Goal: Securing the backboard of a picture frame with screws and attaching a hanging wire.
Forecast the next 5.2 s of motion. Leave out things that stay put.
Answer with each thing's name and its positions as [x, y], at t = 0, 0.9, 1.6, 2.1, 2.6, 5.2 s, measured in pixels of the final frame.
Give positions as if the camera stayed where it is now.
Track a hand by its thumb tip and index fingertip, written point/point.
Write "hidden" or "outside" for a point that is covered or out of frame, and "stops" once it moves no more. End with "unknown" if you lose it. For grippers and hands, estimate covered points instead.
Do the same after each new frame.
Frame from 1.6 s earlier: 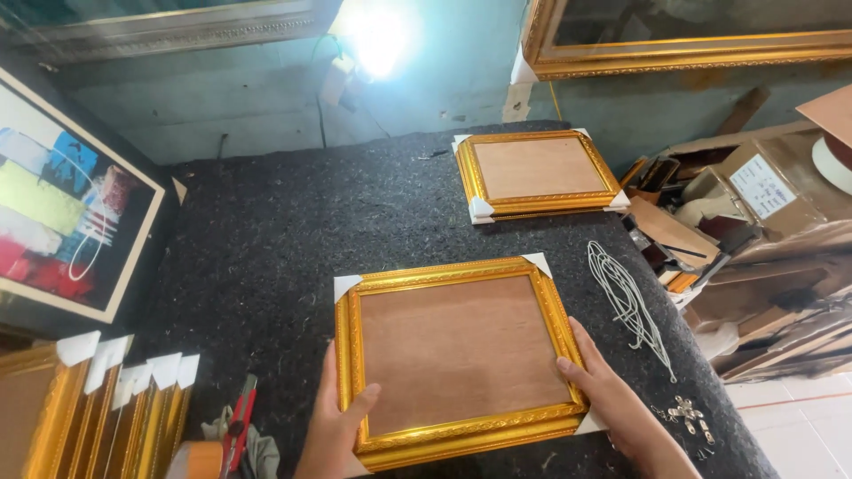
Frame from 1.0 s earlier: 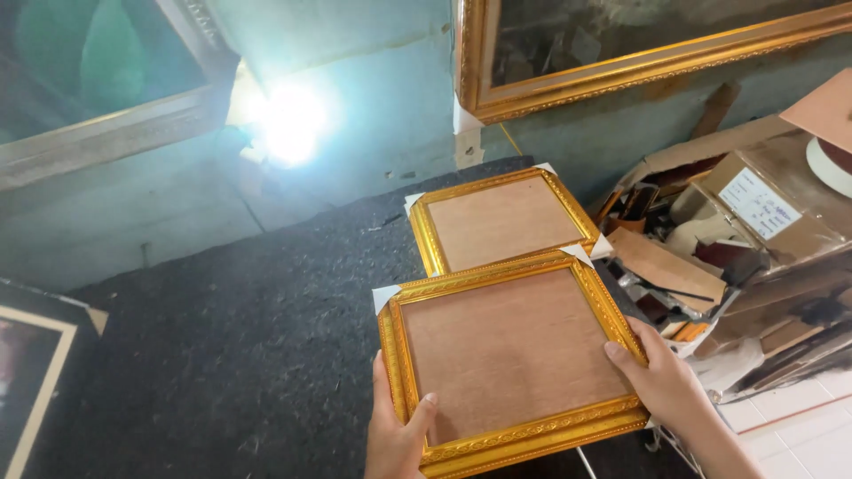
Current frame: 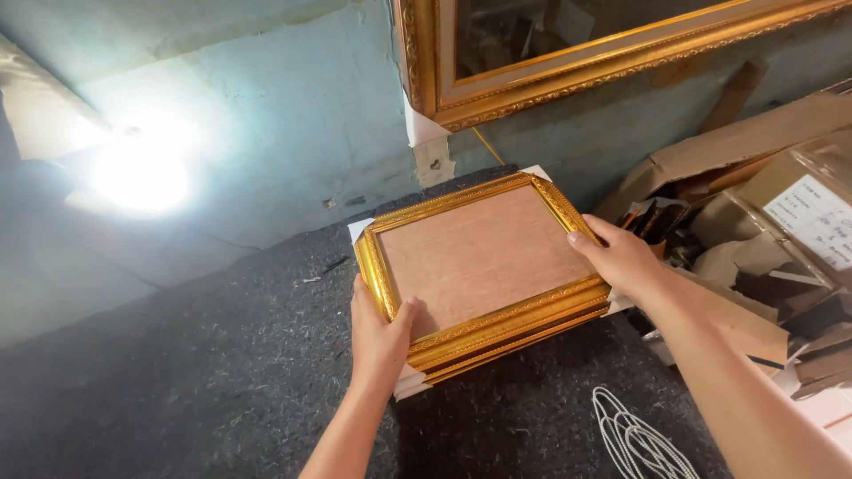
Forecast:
gold picture frame with white corners: [482, 266] [481, 285] stops
left hand: [415, 296]/[358, 273] [331, 361]/[320, 347] outside outside outside unknown
right hand: [565, 235]/[580, 219] [554, 299]/[591, 246] outside outside outside unknown

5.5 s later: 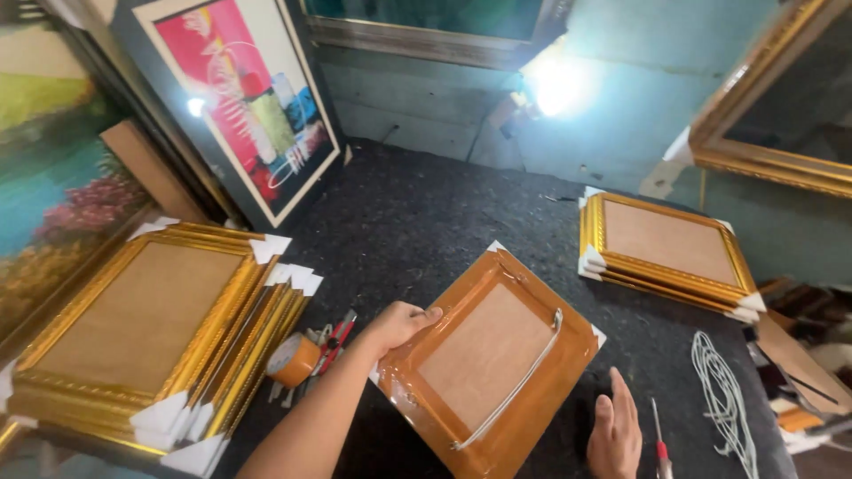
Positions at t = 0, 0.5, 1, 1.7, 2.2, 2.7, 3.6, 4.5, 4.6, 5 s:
white hanging wire: [514, 389] [496, 385] [473, 389] [469, 372] [474, 377] [474, 375] [472, 378] [470, 386] stops
left hand: [442, 309]/[420, 334] [492, 296]/[496, 287] [534, 397]/[525, 352] [523, 373]/[526, 372] [556, 385]/[548, 381] [556, 380]/[547, 380] [548, 393]/[546, 386] stops
right hand: [607, 399]/[614, 372] [598, 393]/[600, 372] [562, 406]/[575, 375] [569, 393]/[566, 393] [564, 393]/[556, 391] [563, 390]/[556, 390] [561, 389]/[558, 382] [569, 401]/[563, 387] stops

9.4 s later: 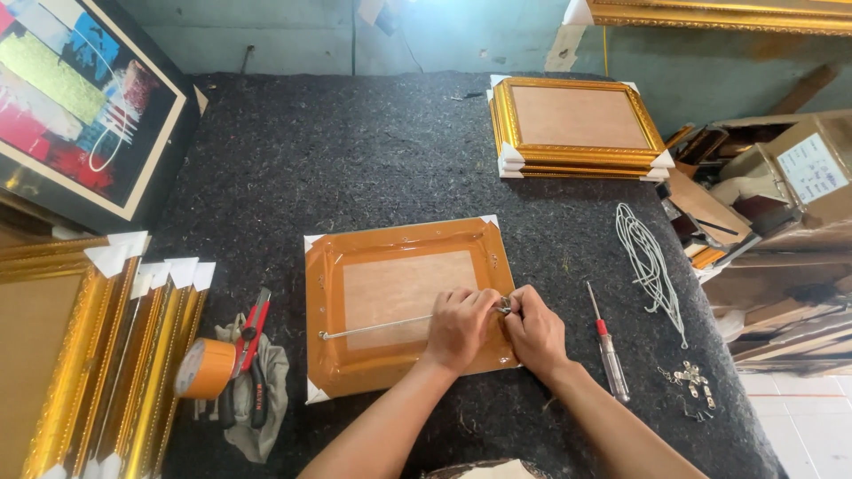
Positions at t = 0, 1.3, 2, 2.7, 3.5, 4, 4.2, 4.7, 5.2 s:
left hand: [492, 306]/[494, 306] [492, 306]/[496, 307] [494, 307]/[495, 308] [493, 306]/[494, 307] [492, 306]/[495, 307] [482, 299]/[490, 302] [485, 301]/[494, 304] [496, 306]/[499, 301] [473, 283]/[474, 285]
right hand: [511, 315]/[517, 309] [510, 314]/[510, 308] [515, 310]/[519, 306] [509, 310]/[513, 308] [518, 303]/[519, 303] [521, 302]/[524, 292] [507, 311]/[521, 273] [505, 313]/[512, 306] [515, 302]/[515, 298]

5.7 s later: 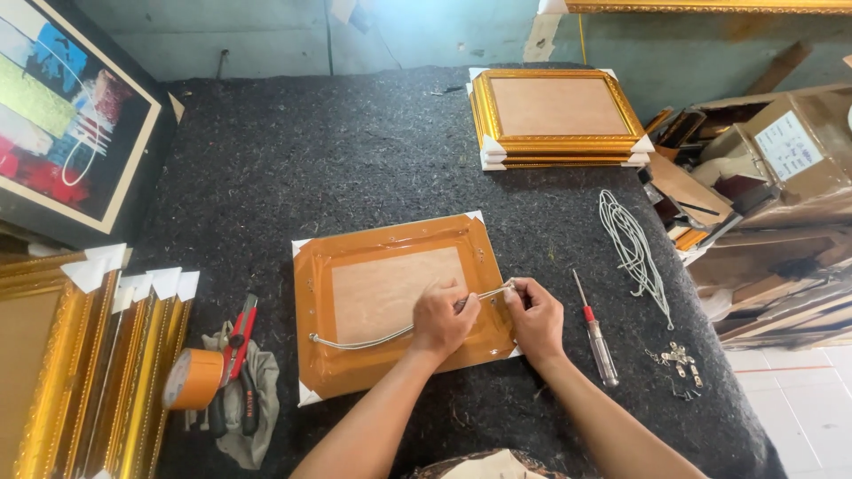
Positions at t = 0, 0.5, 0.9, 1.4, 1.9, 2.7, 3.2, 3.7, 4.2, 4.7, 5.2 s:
left hand: [478, 297]/[456, 317] [487, 303]/[481, 269] [481, 298]/[480, 292] [480, 301]/[479, 300] [469, 303]/[467, 294] [478, 295]/[481, 294] [471, 295]/[471, 293] [476, 299]/[475, 294] [482, 306]/[482, 300] [484, 308]/[483, 303] [480, 304]/[478, 298]
right hand: [510, 291]/[508, 288] [496, 290]/[491, 281] [489, 296]/[488, 287] [486, 303]/[485, 293] [489, 300]/[485, 291] [492, 302]/[487, 293] [493, 299]/[486, 290] [490, 305]/[494, 279] [494, 305]/[497, 301] [490, 310]/[495, 305] [488, 310]/[496, 303]

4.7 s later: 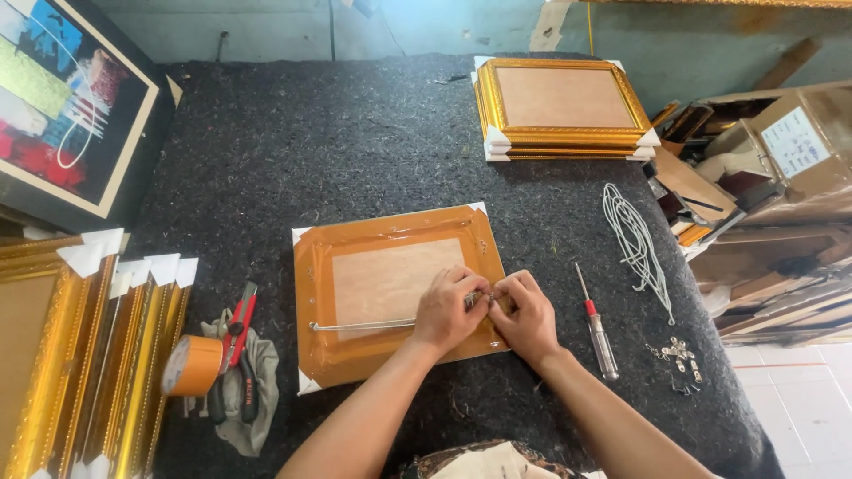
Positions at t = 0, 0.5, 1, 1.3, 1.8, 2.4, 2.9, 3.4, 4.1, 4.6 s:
left hand: [486, 302]/[486, 296] [482, 297]/[481, 291] [474, 291]/[473, 286] [484, 295]/[486, 281] [477, 284]/[478, 283] [473, 280]/[475, 282] [480, 293]/[483, 285] stops

